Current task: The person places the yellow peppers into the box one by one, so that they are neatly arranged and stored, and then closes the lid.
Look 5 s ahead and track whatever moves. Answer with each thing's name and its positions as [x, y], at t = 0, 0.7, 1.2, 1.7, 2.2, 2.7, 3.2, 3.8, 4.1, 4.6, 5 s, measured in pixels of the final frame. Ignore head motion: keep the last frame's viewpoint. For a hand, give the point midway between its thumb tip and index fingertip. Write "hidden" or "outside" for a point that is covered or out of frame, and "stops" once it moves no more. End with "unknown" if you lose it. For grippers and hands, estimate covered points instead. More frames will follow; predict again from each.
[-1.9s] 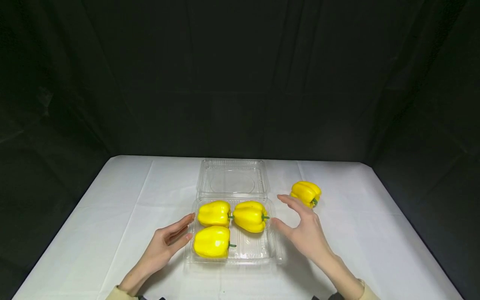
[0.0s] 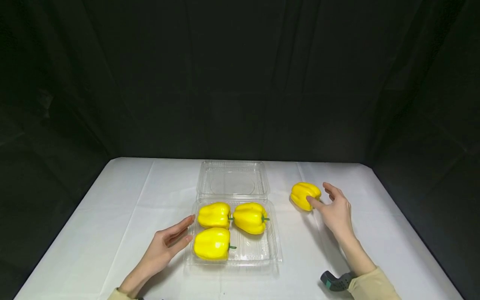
yellow bell pepper: [305, 196] [305, 196] [305, 196] [306, 197] [306, 196] [306, 195] [306, 193] [303, 192] [302, 193] [297, 197] [292, 200]
right hand: [322, 188] [319, 190] [318, 191] [318, 191] [318, 191] [319, 190] [320, 187] [317, 187] [315, 188] [311, 192] [307, 195]

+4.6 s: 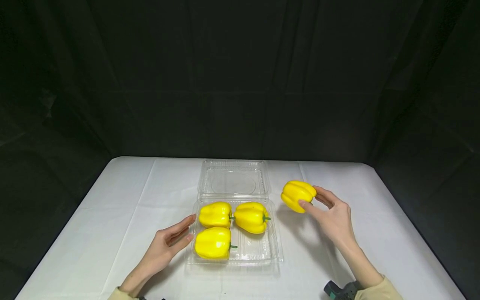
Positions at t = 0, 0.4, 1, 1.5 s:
yellow bell pepper: [299, 197] [294, 199] [283, 207] hidden
right hand: [313, 191] [308, 194] [298, 201] unknown

